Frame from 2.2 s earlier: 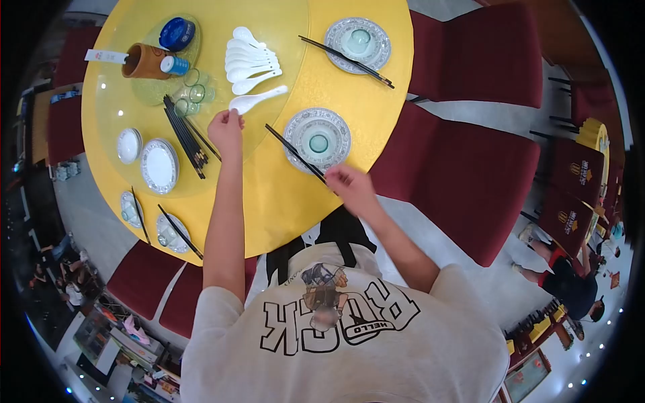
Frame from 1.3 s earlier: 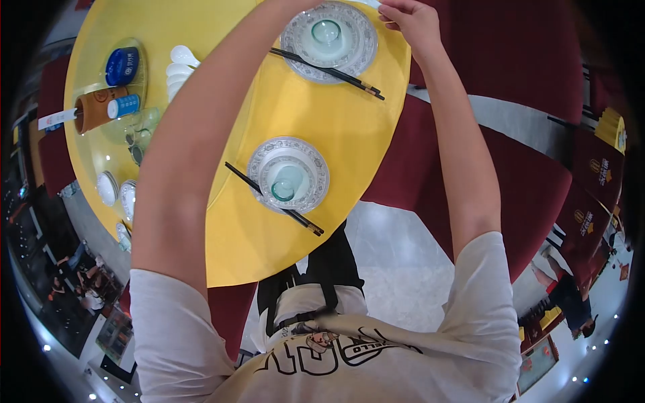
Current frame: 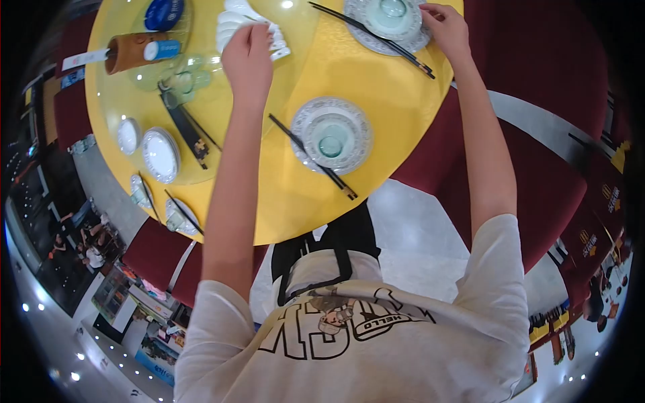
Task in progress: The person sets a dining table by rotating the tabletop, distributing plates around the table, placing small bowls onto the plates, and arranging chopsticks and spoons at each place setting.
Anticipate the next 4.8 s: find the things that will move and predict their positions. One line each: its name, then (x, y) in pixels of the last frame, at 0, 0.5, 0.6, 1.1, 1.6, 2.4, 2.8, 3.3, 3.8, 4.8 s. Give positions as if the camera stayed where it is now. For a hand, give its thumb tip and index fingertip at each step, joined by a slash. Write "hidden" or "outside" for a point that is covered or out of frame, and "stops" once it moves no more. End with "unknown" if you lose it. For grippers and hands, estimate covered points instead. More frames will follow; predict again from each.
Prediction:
white ceramic soup spoon: hidden (259, 66) (259, 72) (336, 91) (343, 108) (344, 115) stops
white ceramic soup spoon: (240, 57) (240, 57) (240, 57) (240, 57) (240, 57) (240, 57) (251, 56) (233, 200) (189, 259) (178, 230)
left hand: (262, 25)/(268, 30) (238, 78)/(236, 79) (235, 81)/(234, 82) (314, 87)/(311, 81) (323, 101)/(320, 98) (231, 75)/(228, 72) (236, 62)/(236, 62) (226, 188)/(227, 182) (183, 257)/(182, 253) (166, 220)/(166, 219)
right hand: (425, 15)/(425, 10) (438, 81)/(437, 76) (416, 93)/(413, 88) (363, 103)/(362, 97) (367, 120)/(367, 114) (338, 76)/(340, 71) (287, 49)/(292, 34) (248, 206)/(249, 196) (201, 263)/(205, 260) (185, 242)/(191, 232)

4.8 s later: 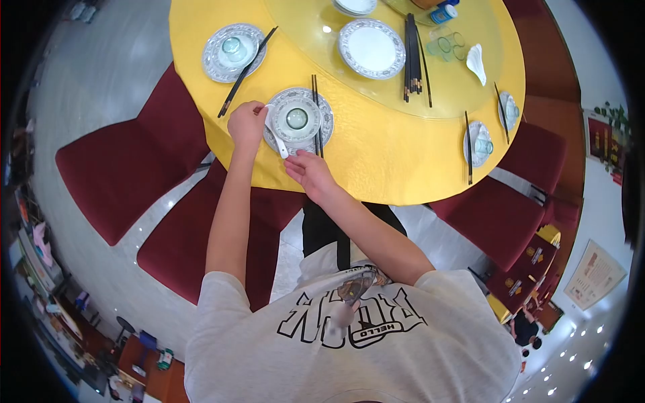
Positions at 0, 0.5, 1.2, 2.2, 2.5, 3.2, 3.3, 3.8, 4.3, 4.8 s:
white ceramic soup spoon: (473, 70) (473, 70) (473, 70) (474, 85) (471, 118) (236, 122) (219, 112) (197, 74) (201, 55) (214, 55)
left hand: (267, 109)/(262, 108) (264, 110)/(257, 105) (447, 118)/(450, 110) (470, 77)/(465, 77) (464, 112)/(460, 112) (219, 119)/(214, 118) (198, 117)/(195, 113) (194, 107)/(196, 105) (193, 77)/(194, 77) (204, 74)/(204, 74)
right hand: (294, 156)/(295, 151) (348, 177)/(342, 175) (494, 101)/(491, 96) (496, 103)/(496, 96) (487, 128)/(485, 122) (250, 142)/(255, 143) (226, 135)/(230, 136) (196, 89)/(197, 89) (248, 131)/(245, 128) (282, 130)/(281, 121)

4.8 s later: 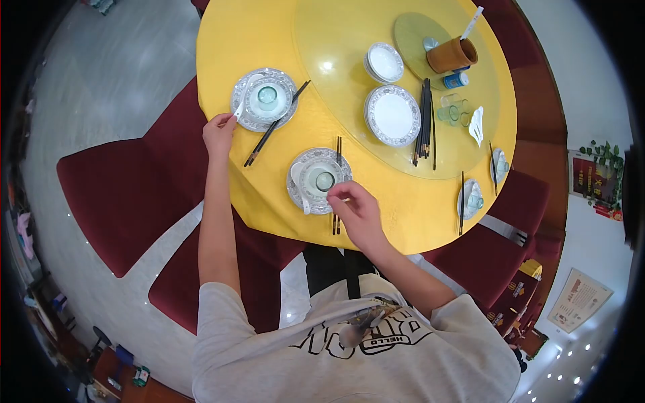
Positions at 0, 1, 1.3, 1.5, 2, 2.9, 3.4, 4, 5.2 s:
left hand: (234, 117)/(232, 116) (375, 217)/(374, 211) (395, 173)/(378, 164) (392, 166)/(372, 156) (388, 163)/(384, 158) (391, 159)/(372, 152) (401, 174)/(394, 171) (402, 172)/(399, 172) (414, 175)/(411, 173)
right hand: (330, 204)/(329, 196) (530, 379)/(541, 382) (514, 354)/(526, 350) (475, 251)/(480, 241) (436, 224)/(433, 219) (485, 210)/(483, 207) (499, 191)/(497, 189) (501, 197)/(500, 196) (463, 226)/(461, 222)

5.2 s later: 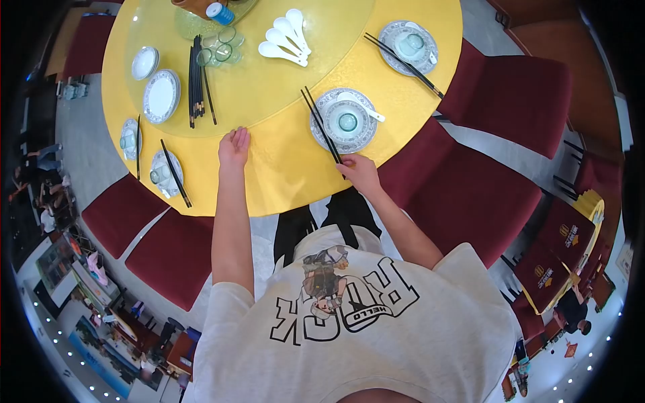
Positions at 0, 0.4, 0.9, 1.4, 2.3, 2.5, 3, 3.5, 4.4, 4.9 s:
round glass turntable: (218, 18) (218, 18) (218, 18) (218, 18) (218, 18) (218, 18) (216, 7) (214, 7) (223, 4) (223, 4)
left hand: (231, 132)/(236, 128) (230, 132)/(237, 129) (318, 160)/(312, 161) (327, 157)/(322, 155) (301, 155)/(302, 151) (257, 162)/(260, 157) (201, 171)/(202, 166) (207, 170)/(209, 168) (203, 169)/(204, 167) (313, 155)/(313, 155)
right hand: (339, 166)/(345, 159) (328, 170)/(332, 167) (327, 166)/(331, 165) (330, 157)/(330, 158) (326, 164)/(328, 156) (281, 156)/(282, 154) (272, 112)/(271, 115) (249, 124)/(250, 127) (265, 123)/(265, 126) (334, 164)/(340, 162)

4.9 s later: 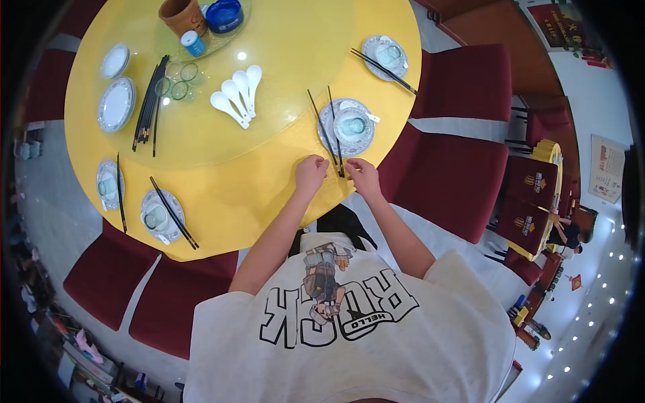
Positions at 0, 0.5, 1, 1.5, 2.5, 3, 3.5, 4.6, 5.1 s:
left hand: (327, 162)/(324, 163) (334, 159)/(330, 162) (325, 153)/(318, 153) (245, 150)/(248, 150) (218, 158)/(219, 156) (214, 157)/(216, 156) (210, 160)/(211, 158) (225, 165)/(223, 160) (228, 160)/(225, 157)
right hand: (349, 166)/(350, 164) (337, 172)/(334, 173) (337, 166)/(334, 164) (322, 190)/(321, 187) (284, 153)/(281, 152) (279, 132)/(278, 132) (283, 124)/(284, 126) (278, 123)/(278, 125) (286, 118)/(284, 121)

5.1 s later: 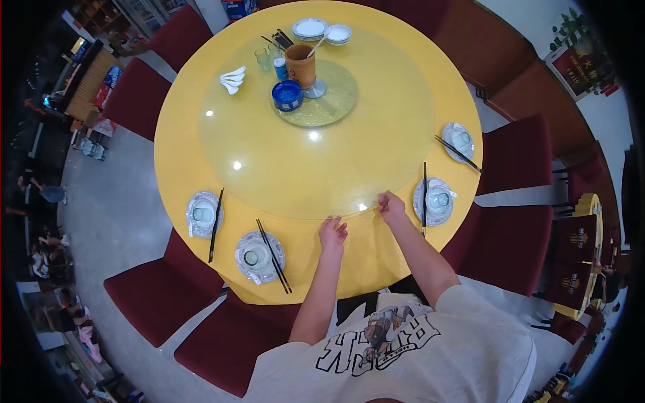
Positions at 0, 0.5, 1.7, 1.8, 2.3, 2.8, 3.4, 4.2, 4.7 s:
left hand: (338, 219)/(330, 216) (338, 227)/(331, 223) (560, 278)/(560, 277) (570, 266)/(570, 265) (568, 211)/(569, 210) (551, 158)/(548, 154) (534, 81)/(532, 78) (457, 1)/outside outside
right hand: (385, 191)/(384, 193) (373, 206)/(370, 207) (584, 322)/(588, 316) (591, 307)/(595, 300) (586, 216)/(586, 211) (571, 152)/(572, 150) (539, 75)/(539, 76) (473, 9)/(466, 6) outside

